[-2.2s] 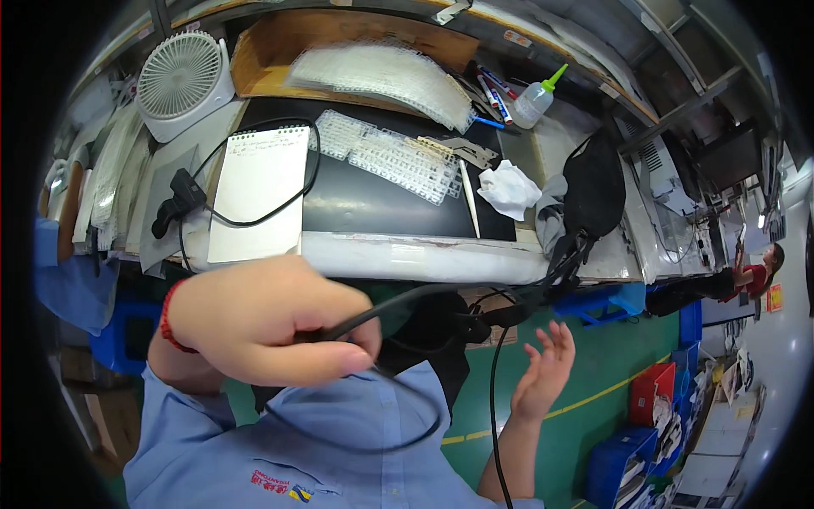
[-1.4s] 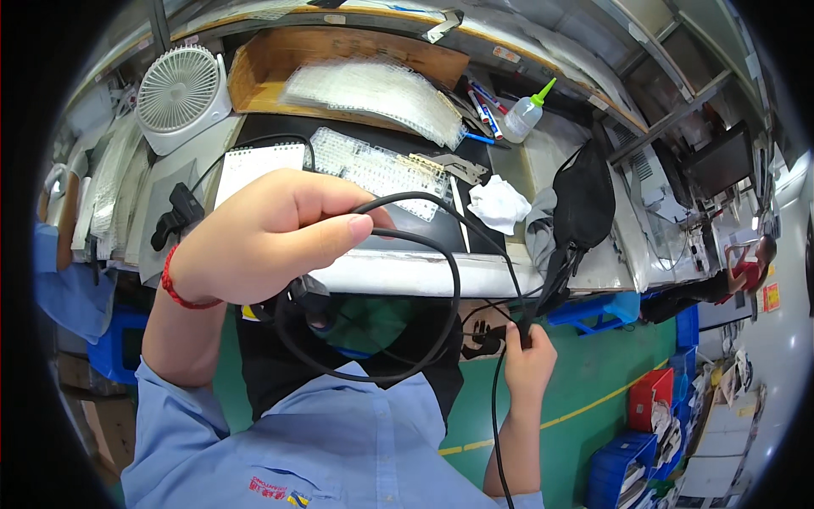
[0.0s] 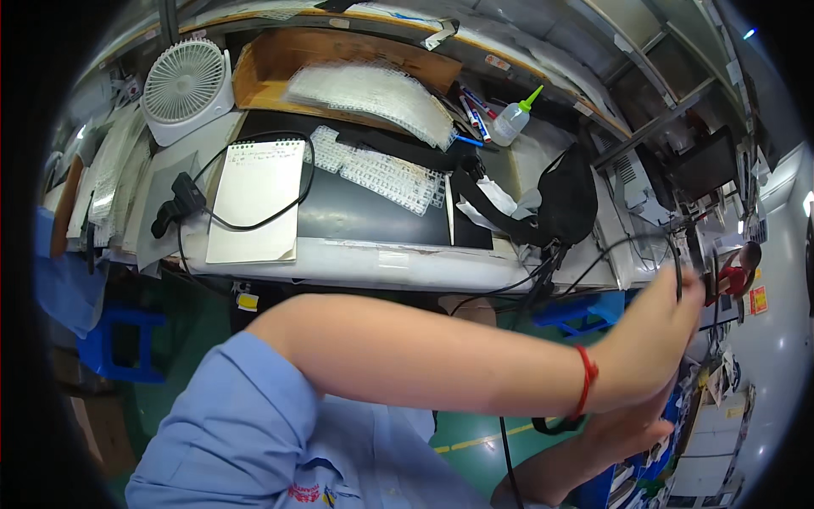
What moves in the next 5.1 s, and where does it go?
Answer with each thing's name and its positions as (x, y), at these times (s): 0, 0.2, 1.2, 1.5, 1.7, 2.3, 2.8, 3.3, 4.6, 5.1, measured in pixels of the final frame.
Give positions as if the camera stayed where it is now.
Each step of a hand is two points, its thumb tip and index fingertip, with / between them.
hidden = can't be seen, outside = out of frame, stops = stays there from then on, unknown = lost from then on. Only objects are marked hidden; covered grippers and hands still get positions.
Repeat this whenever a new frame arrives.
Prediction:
black cable with small strap-on device: (661, 261) (641, 362) (459, 386) (458, 381) (438, 385) (269, 321) (256, 229) (320, 231) (319, 349) (347, 306)
left hand: (690, 288)/(684, 305) (637, 393)/(636, 375) (421, 415)/(423, 390) (426, 420)/(443, 367) (410, 417)/(421, 386) (244, 311)/(259, 316) (263, 234)/(286, 237) (283, 126)/(315, 123) (304, 371)/(302, 380) (354, 305)/(357, 316)
right hand: (679, 419)/(678, 338) (650, 422)/(633, 361) (450, 390)/(443, 397) (466, 377)/(444, 379) (451, 387)/(417, 382) (407, 386)/(408, 370) (437, 381)/(432, 368) (439, 379)/(434, 375) (484, 369)/(475, 367) (449, 393)/(439, 392)

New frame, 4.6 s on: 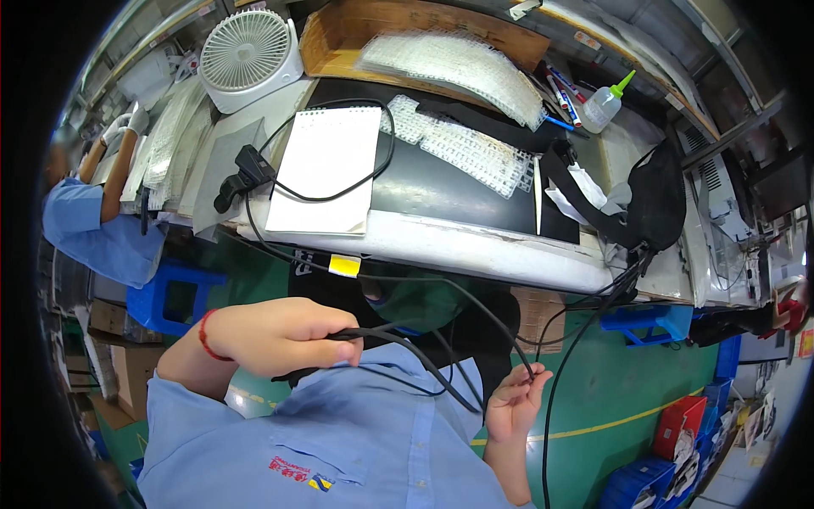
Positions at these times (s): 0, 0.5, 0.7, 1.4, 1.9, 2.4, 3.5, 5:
black cable with small strap-on device: (375, 335) (415, 287) (409, 299) (481, 356) (516, 338) (523, 285) (321, 345) (741, 277)
left hand: (354, 357)/(352, 365) (422, 287)/(425, 299) (421, 301)/(422, 309) (451, 380)/(471, 359) (443, 359)/(456, 268) (488, 345)/(513, 322) (295, 352)/(293, 370) (489, 384)/(494, 379)
right hand: (549, 373)/(541, 369) (508, 393)/(497, 391) (495, 391)/(485, 384) (458, 350)/(462, 314) (453, 342)/(455, 305) (483, 301)/(513, 243) (420, 402)/(408, 362) (766, 218)/(760, 225)

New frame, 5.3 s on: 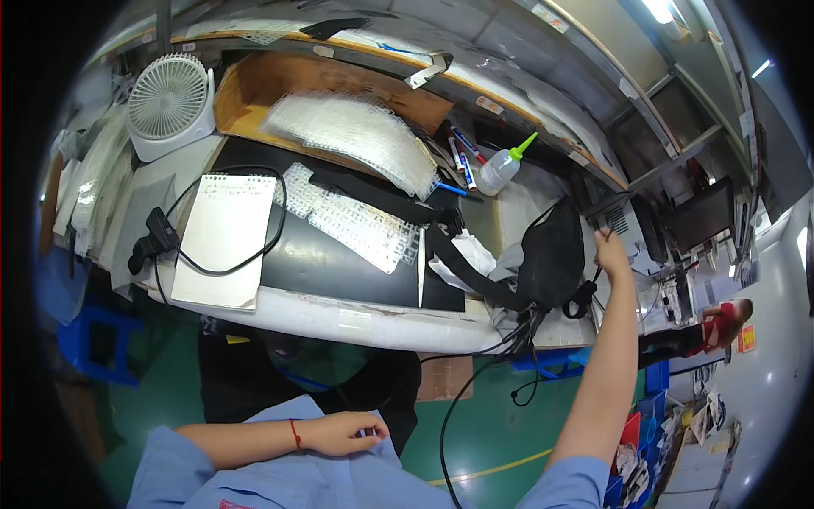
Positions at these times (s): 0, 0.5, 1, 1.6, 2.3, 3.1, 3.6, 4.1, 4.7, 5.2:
black waist bag: (553, 257) (550, 259) (554, 255) (613, 258) (689, 343) (671, 446) (571, 443) (571, 382) (541, 426) (495, 432)
left hand: (377, 445)/(385, 437) (370, 447)/(379, 439) (371, 453)/(379, 446) (399, 436)/(412, 434) (490, 312)/(494, 321) outside/(466, 499) (535, 467)/(555, 418) (546, 416)/(550, 378) (523, 457)/(521, 425) (479, 459)/(490, 427)
right hand: (601, 233)/(601, 238) (570, 226)/(596, 238) (583, 233)/(584, 238) (665, 234)/(651, 235) (738, 313)/(726, 298) (725, 416)/(716, 397) (618, 428)/(607, 413) (406, 507)/outside (670, 331)/(649, 325) (508, 441)/(522, 408)

